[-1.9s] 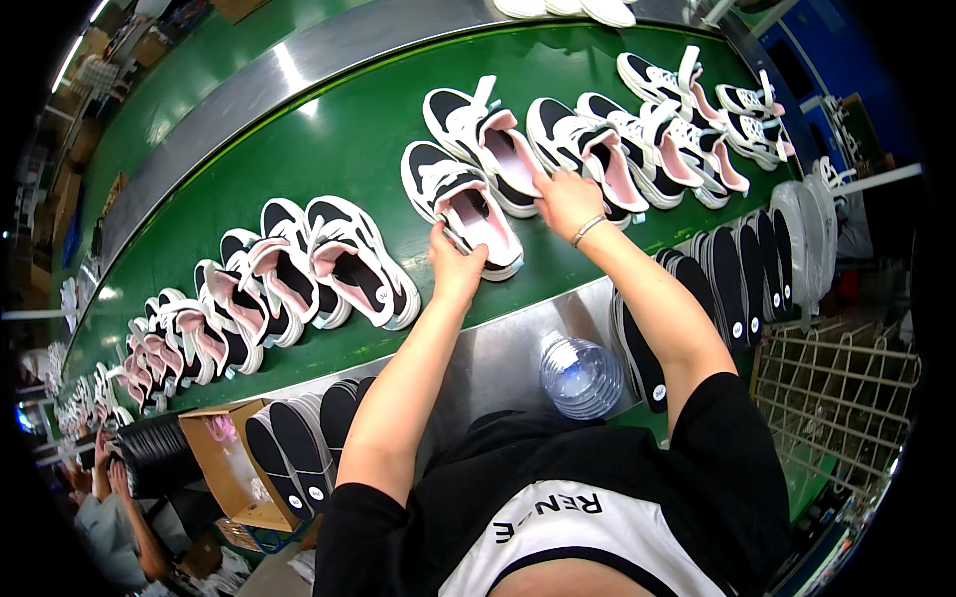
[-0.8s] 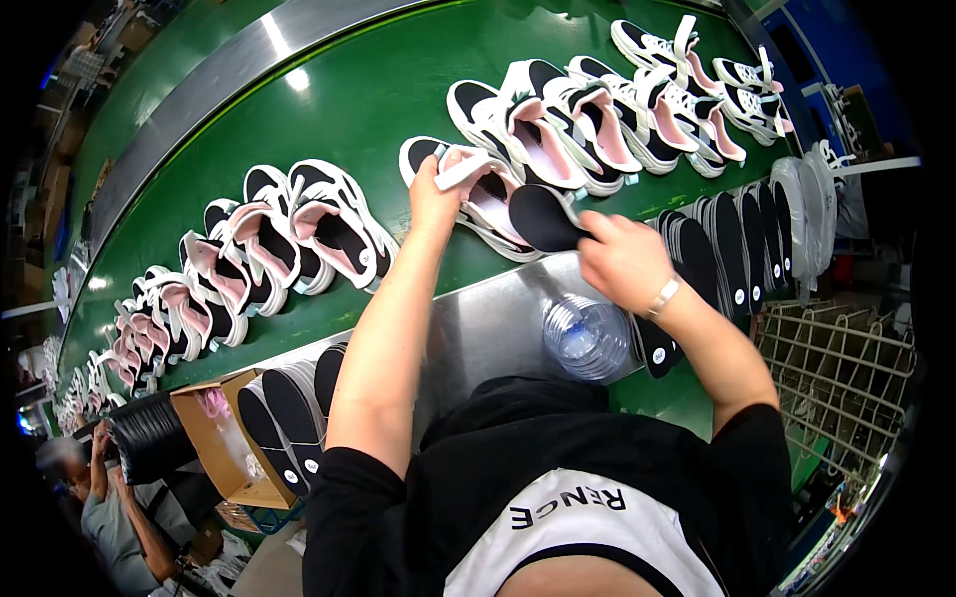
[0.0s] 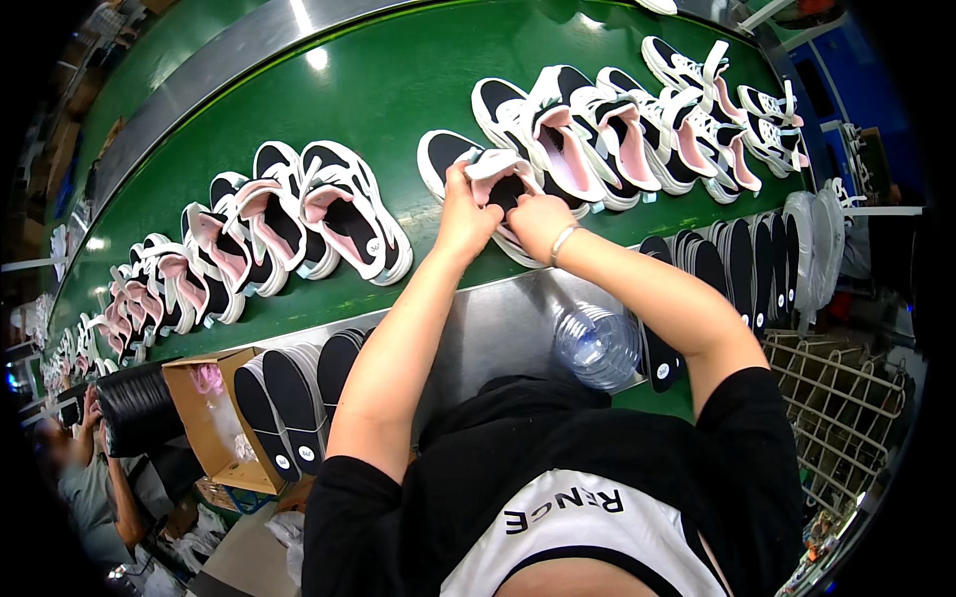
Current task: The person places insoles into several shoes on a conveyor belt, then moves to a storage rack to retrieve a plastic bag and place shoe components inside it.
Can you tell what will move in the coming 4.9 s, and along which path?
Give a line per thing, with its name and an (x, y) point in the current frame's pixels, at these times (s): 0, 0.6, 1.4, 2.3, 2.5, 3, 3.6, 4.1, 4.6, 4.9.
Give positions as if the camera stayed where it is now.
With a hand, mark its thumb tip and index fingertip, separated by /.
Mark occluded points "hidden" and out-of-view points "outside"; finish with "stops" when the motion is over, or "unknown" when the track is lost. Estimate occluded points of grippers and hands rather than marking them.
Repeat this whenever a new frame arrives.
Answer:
black and white sneaker with pink lining: (481, 196) (477, 199) (482, 195) (428, 188) stops
black insole: (508, 199) (503, 199) (509, 206) (443, 194) (440, 194) stops
stack of black insoles: (659, 346) (659, 346) (659, 346) (659, 346) (659, 346) (737, 290) (749, 288) stops
left hand: (491, 206)/(468, 164) (491, 208)/(463, 164) (487, 185)/(476, 171) (401, 149)/(372, 138) (490, 153)/(453, 115) (568, 224)/(564, 180) (644, 274)/(673, 246) (655, 280)/(676, 252) (662, 280)/(680, 259) (632, 209)/(634, 185)
right hand: (520, 231)/(522, 230) (504, 239)/(500, 221) (539, 256)/(537, 249) (627, 357)/(627, 354) (662, 330)/(664, 311) (671, 325)/(692, 311) (670, 309)/(694, 286) (668, 309)/(698, 281) (670, 312)/(692, 291) (688, 298)/(704, 289)

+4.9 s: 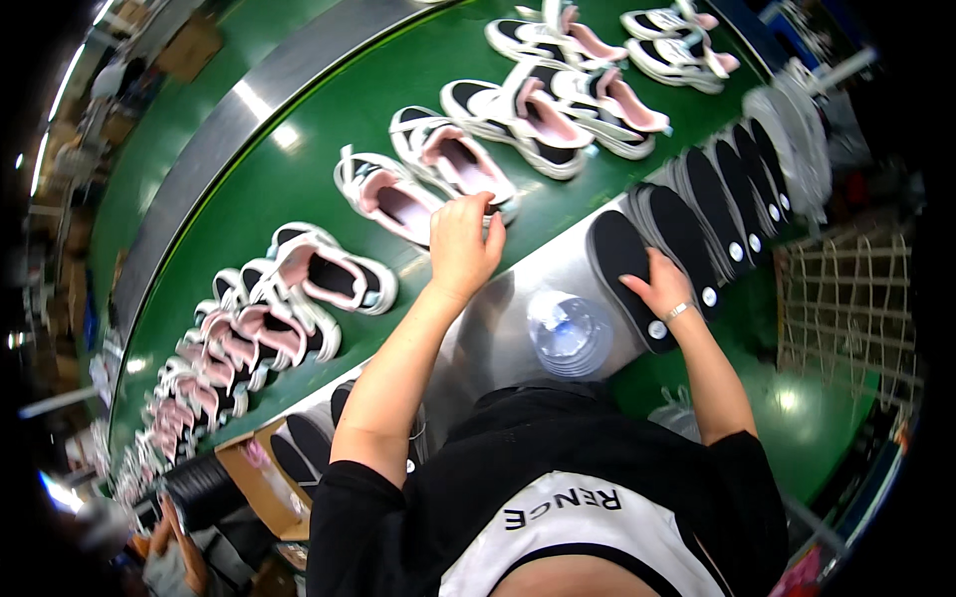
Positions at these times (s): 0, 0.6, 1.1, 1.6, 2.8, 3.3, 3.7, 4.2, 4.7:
black and white sneaker with pink lining: (391, 199) (405, 212) (434, 229) (437, 231) (438, 230) (438, 232) (424, 229) (366, 225) (366, 225)
black and white sneaker with pink lining: (456, 161) (456, 161) (456, 161) (456, 161) (456, 161) (456, 161) (456, 161) (453, 164) (468, 178)
stack of black insoles: (627, 278) (661, 243) stops
black insole: (683, 243) (692, 229) (479, 226) (480, 228) (463, 229) (468, 239) (430, 230) (372, 225) (372, 225)
black insole: (629, 276) (608, 291) (608, 291) (608, 291) (608, 291) (608, 291) (608, 291) (608, 291) (669, 224)
left hand: (497, 225)/(488, 201) (387, 197)/(350, 187) (409, 206)/(407, 210) (406, 213)/(406, 210) unknown
right hand: (628, 277)/(648, 259) (695, 255)/(711, 232) (487, 243)/(498, 241) (509, 251)/(509, 240) (505, 263)/(499, 254) (440, 221)/(442, 226) (518, 235)/(523, 248) (650, 300)/(631, 292) (673, 253)/(684, 234)

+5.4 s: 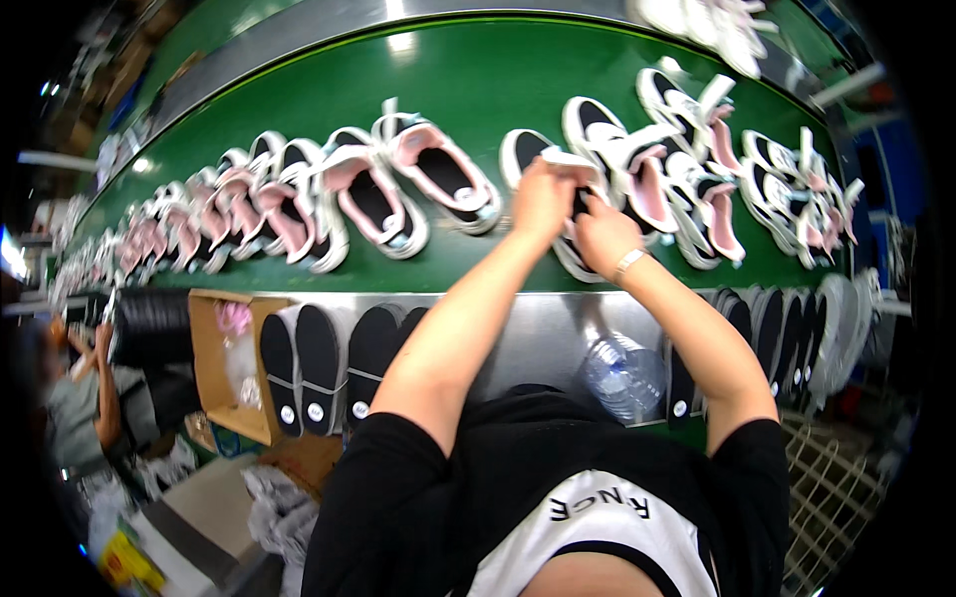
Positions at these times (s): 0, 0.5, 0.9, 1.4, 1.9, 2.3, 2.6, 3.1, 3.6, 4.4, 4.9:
black and white sneaker with pink lining: (556, 201) (558, 204) (558, 205) (559, 203) (562, 201) (559, 199) (527, 172) stops
black and white sneaker with pink lining: (615, 164) (615, 164) (615, 164) (615, 164) (615, 164) (615, 164) (615, 164) (617, 194) (619, 206) (627, 206) (628, 209)
black insole: (583, 209) (581, 214) (578, 209) (577, 208) (577, 218) (561, 211) (543, 186) stops
black insole: (735, 347) (735, 347) (735, 347) (735, 347) (735, 347) (735, 347) (753, 344) (753, 331) (667, 241) (660, 223) (655, 216)
left hand: (568, 178)/(571, 175) (564, 202)/(557, 175) (556, 211)/(542, 178) (556, 207)/(545, 180) (556, 207)/(551, 181) (535, 187)/(523, 167) (614, 185)/(612, 140) (617, 177)/(599, 166) (628, 189)/(624, 186) (640, 195)/(635, 192) (643, 196)/(635, 188)
right hand: (581, 236)/(588, 232) (596, 248)/(598, 248) (562, 235)/(569, 233) (565, 236)/(562, 213) (597, 274)/(588, 266) (639, 271)/(634, 240) (739, 362)/(754, 351) (748, 329)/(741, 340) (658, 251)/(662, 249) (671, 252)/(674, 250) (655, 248)/(646, 240)

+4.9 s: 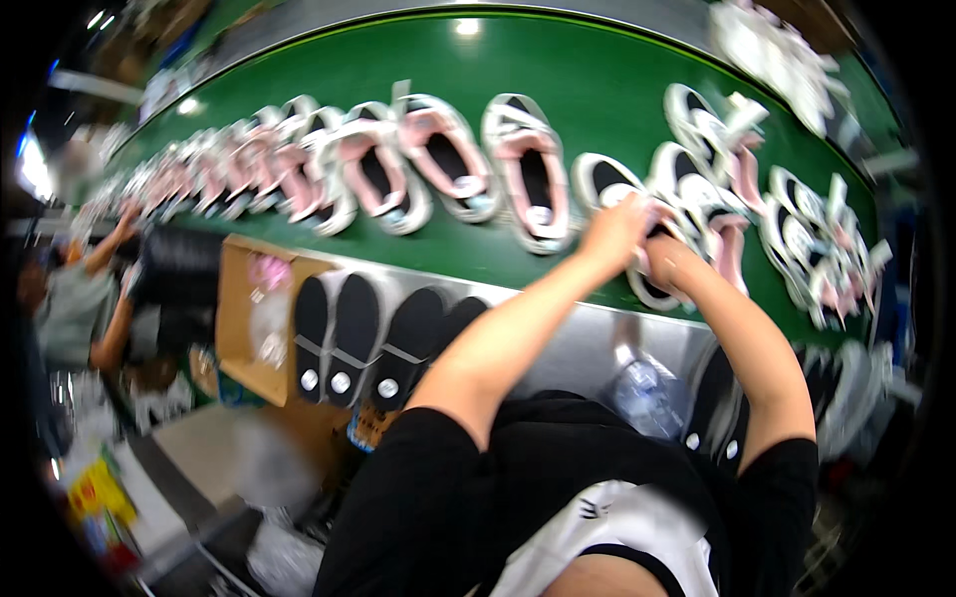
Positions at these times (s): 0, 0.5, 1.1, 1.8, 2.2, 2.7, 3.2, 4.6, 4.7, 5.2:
black and white sneaker with pink lining: (630, 227) (628, 233) (626, 228) (627, 232) (626, 235) (587, 189) stops
black and white sneaker with pink lining: (699, 213) (699, 213) (699, 213) (699, 213) (699, 213) (697, 228) (691, 239) (678, 241) stops
black insole: (657, 239) (648, 246) (648, 252) (652, 251) (642, 251) (591, 201) stops
black insole: (710, 400) (710, 400) (710, 400) (710, 400) (710, 400) (710, 400) (752, 389) (724, 262) stops
left hand: (645, 215)/(639, 206) (645, 215)/(635, 206) (625, 221)/(616, 212) (637, 207)/(637, 205) (629, 196)/(638, 192) (703, 288)/(710, 269) (698, 243)/(689, 210) (681, 252)/(675, 215) (679, 251)/(673, 214) (684, 252)/(677, 223)
right hand: (654, 272)/(647, 263) (651, 275)/(648, 273) (667, 281)/(663, 270) (644, 275)/(638, 262) (690, 268)/(682, 278) (692, 424)/(687, 415) (718, 406)/(742, 395) (689, 277)/(698, 283) (705, 293)/(707, 289) (697, 280)/(704, 282)

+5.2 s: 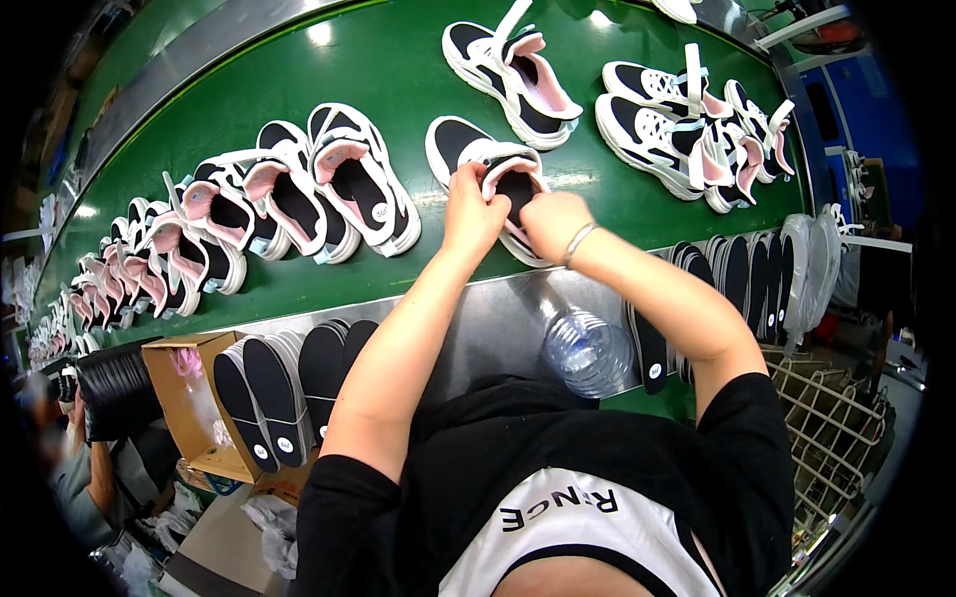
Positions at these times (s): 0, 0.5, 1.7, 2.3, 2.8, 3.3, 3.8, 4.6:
black and white sneaker with pink lining: (490, 188) (490, 190) (491, 191) (493, 191) (489, 203) (474, 178) (473, 189) (463, 181)
black and white sneaker with pink lining: (511, 82) (511, 82) (511, 82) (511, 82) (510, 87) (544, 152) (544, 152) (567, 181)
black insole: (515, 196) (513, 191) (516, 204) (520, 207) (515, 225) (489, 189) (478, 198) (485, 199)
black insole: (686, 317) (686, 317) (686, 317) (686, 317) (686, 317) (686, 317) (730, 291) (722, 275)
left hand: (498, 198)/(482, 169) (495, 198)/(479, 173) (496, 199)/(476, 172) (495, 202)/(478, 176) (473, 221)/(460, 194) (537, 230)/(530, 210) (497, 252)/(519, 198) (571, 138)/(560, 138)
right hand: (522, 223)/(537, 220) (511, 224)/(520, 224) (556, 258)/(545, 247) (548, 262)/(538, 251) (560, 138)/(557, 121) (642, 227)/(645, 201) (721, 294)/(726, 285) (712, 277)/(707, 288)

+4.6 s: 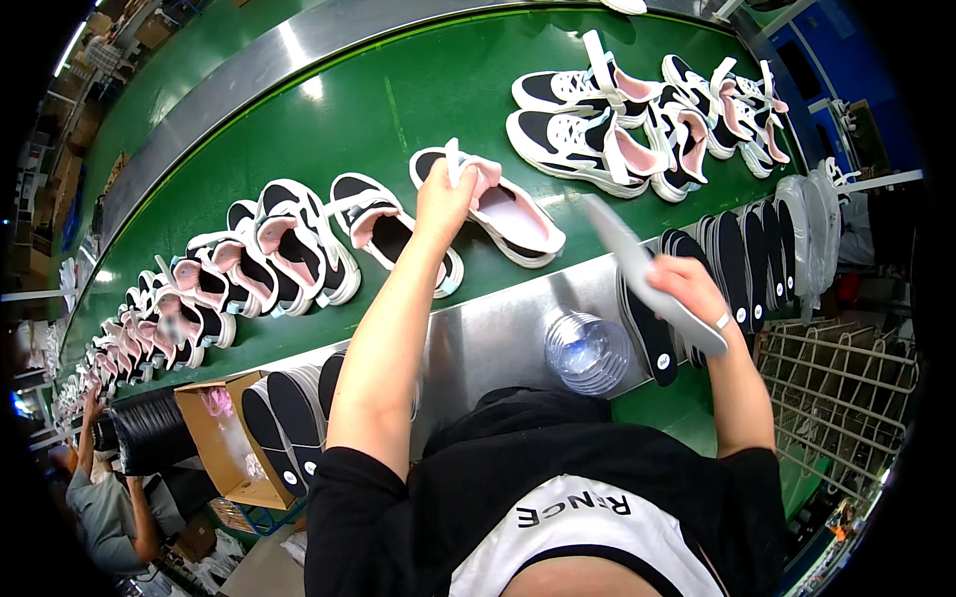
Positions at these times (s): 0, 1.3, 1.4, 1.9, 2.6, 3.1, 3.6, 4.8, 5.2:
black and white sneaker with pink lining: (488, 206) (486, 210) (486, 211) (489, 211) (491, 212) (496, 209) (464, 193) stops
black insole: (654, 276) (507, 210) (505, 210) (510, 212) (519, 233) (531, 240) (473, 206) (465, 212) (460, 214)
left hand: (474, 167)/(469, 168) (476, 181)/(469, 184) (477, 181)/(470, 183) (475, 180)/(467, 183) (469, 169)/(483, 187) (465, 166)/(476, 181) (514, 252)/(484, 211) (500, 267)/(472, 244) (597, 197)/(559, 174)
right hand: (650, 278)/(650, 291) (530, 246)/(519, 233) (532, 248)/(525, 239) (538, 250)/(533, 244) (512, 223)/(504, 214) (524, 235)/(526, 233) (658, 297)/(652, 289) (672, 249)/(677, 233) (678, 315)/(697, 291)

